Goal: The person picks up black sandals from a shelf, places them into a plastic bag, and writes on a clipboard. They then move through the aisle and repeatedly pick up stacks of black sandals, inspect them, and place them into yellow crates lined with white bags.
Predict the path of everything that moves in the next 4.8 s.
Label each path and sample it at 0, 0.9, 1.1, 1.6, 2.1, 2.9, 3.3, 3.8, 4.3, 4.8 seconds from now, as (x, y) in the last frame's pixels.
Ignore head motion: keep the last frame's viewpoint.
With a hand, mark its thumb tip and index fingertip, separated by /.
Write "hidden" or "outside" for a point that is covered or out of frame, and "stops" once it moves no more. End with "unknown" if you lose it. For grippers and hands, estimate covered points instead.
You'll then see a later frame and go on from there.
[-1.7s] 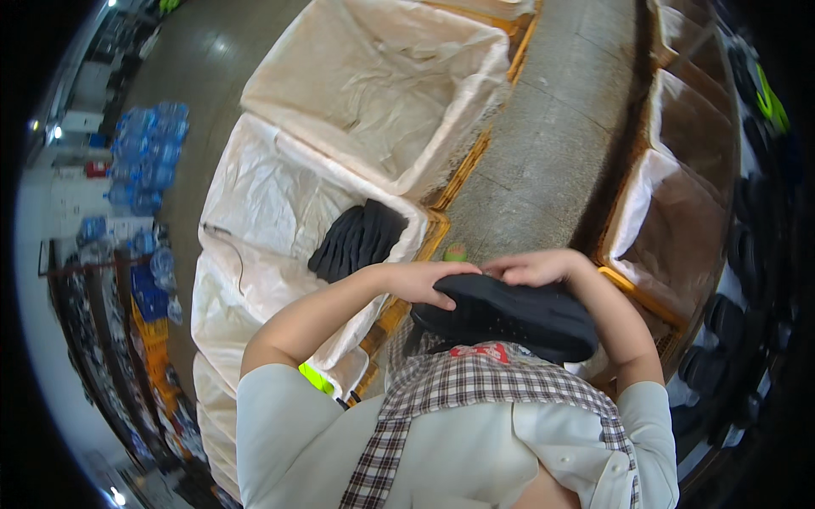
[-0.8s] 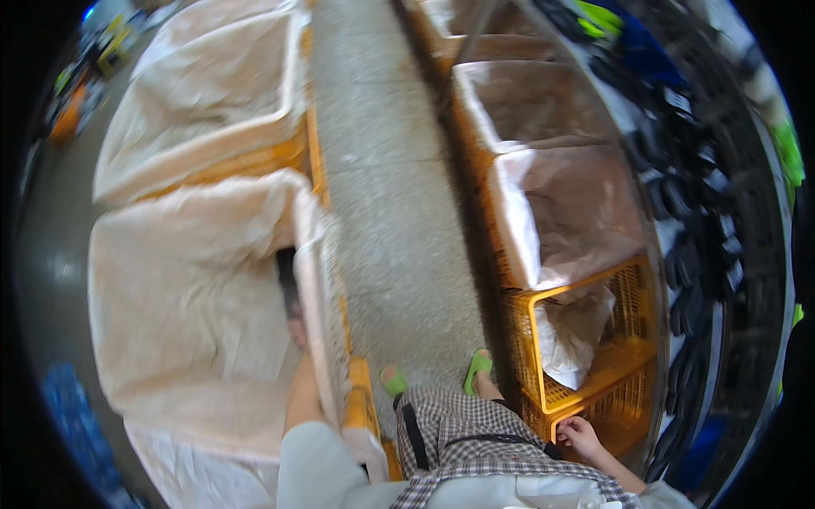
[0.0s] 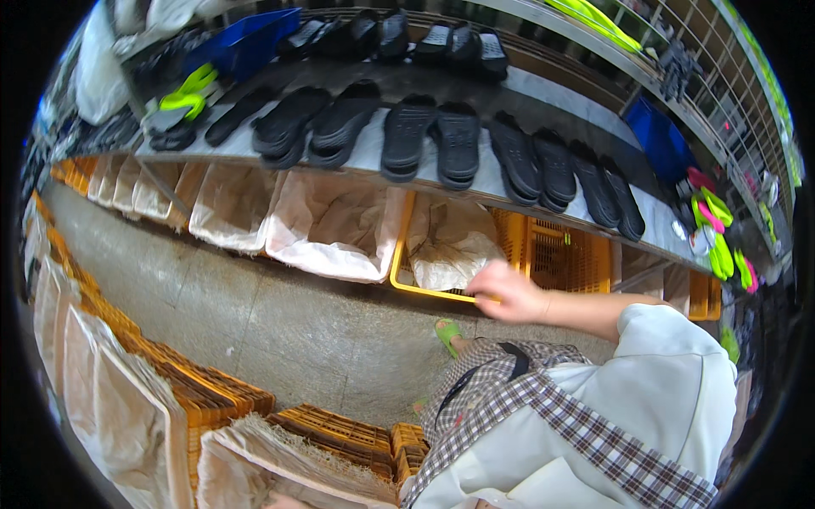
small stack of black sandal soles: (514, 158) (509, 171) (509, 144) (410, 123) (495, 142) (410, 134) stops
small stack of black sandal soles: (554, 168) (547, 180) (558, 163) (480, 143) (582, 160) (457, 146) stops
small stack of black sandal soles: (406, 137) (406, 137) (406, 137) (428, 143) (516, 157) stops
small stack of black sandal soles: (457, 144) (457, 144) (457, 144) (469, 160) (549, 171) stops
stack of black sandal soles: (492, 55) (492, 55) (492, 55) (492, 55) (492, 55) (492, 55) (485, 72) (516, 70) (455, 153) (359, 352)
left hand: (274, 474)/(269, 479) (516, 163)/(484, 163) (504, 159)/(485, 142) (403, 127)/(400, 125) (489, 141)/(476, 140) (400, 139)/(382, 117) (400, 252)/(383, 233) (412, 296)/(394, 278) (470, 218)/(406, 202) (321, 377)/(323, 324)
right hand: (481, 301)/(473, 292) (560, 187)/(563, 181) (571, 181)/(562, 168) (489, 148)/(473, 149) (587, 166)/(574, 168) (479, 123)/(476, 117) (496, 67)/(500, 80) (543, 82)/(540, 87) (546, 198)/(517, 180) (481, 362)/(441, 329)

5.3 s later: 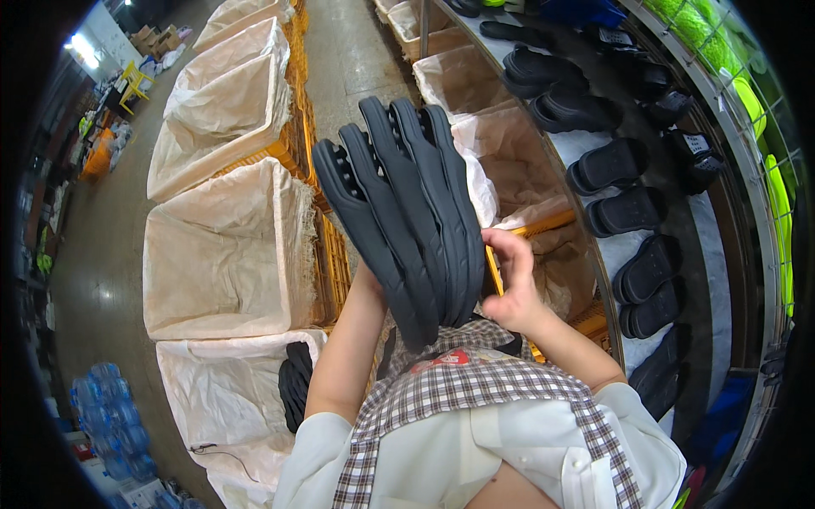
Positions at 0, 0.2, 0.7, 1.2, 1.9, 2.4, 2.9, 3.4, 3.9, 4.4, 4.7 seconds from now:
stack of black sandal soles: (407, 219) (440, 227) (458, 221) (454, 230) (423, 241) (436, 256) (426, 254) (411, 257) (404, 260) (372, 267) (345, 238)
left hand: (393, 208)/(417, 189) (418, 230)/(432, 211) (427, 238)/(427, 206) (390, 228)/(418, 215) (396, 229)/(418, 216) (334, 249)/(374, 212) (375, 236)/(398, 230) (367, 247)/(376, 230) (328, 261)/(363, 239) (352, 265)/(376, 248) (327, 250)/(344, 239)
right hand: (475, 316)/(492, 229) (473, 252)/(483, 203) (469, 274)/(499, 198) (480, 264)/(489, 247) (460, 286)/(467, 217) (504, 255)/(454, 222) (482, 274)/(449, 242) (467, 278)/(448, 232) (455, 269)/(434, 225) (413, 265)/(393, 235) (375, 226)/(363, 213)

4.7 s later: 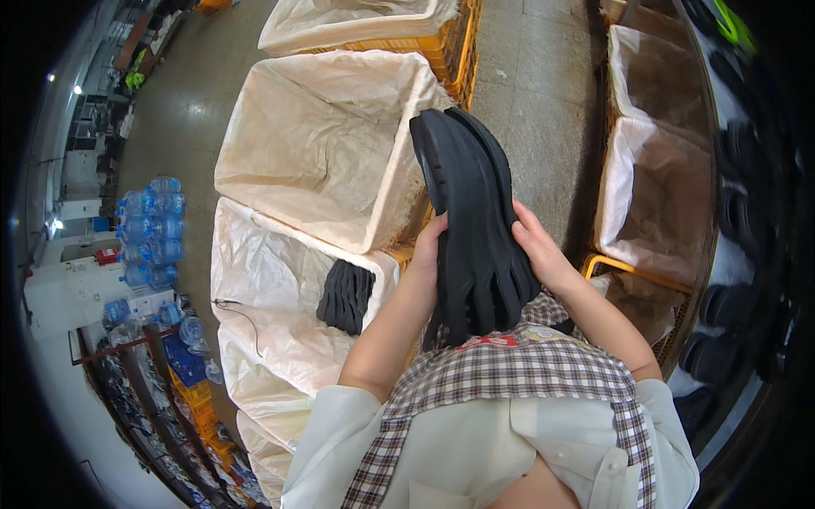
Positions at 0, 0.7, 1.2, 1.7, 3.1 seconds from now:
stack of black sandal soles: (474, 223) (390, 190) (379, 188) hidden (394, 89)
stack of black sandal soles: (777, 361) (777, 361) (777, 361) (777, 361) (746, 204)
left hand: (446, 211)/(470, 202) (403, 198)/(375, 177) (387, 205)/(365, 177) (408, 35)/(369, 24) (663, 168)/(667, 102)
right hand: (513, 222)/(506, 191) (521, 226)/(527, 218) (517, 218)/(523, 208) (771, 365)/(770, 383) (718, 318)/(722, 296)

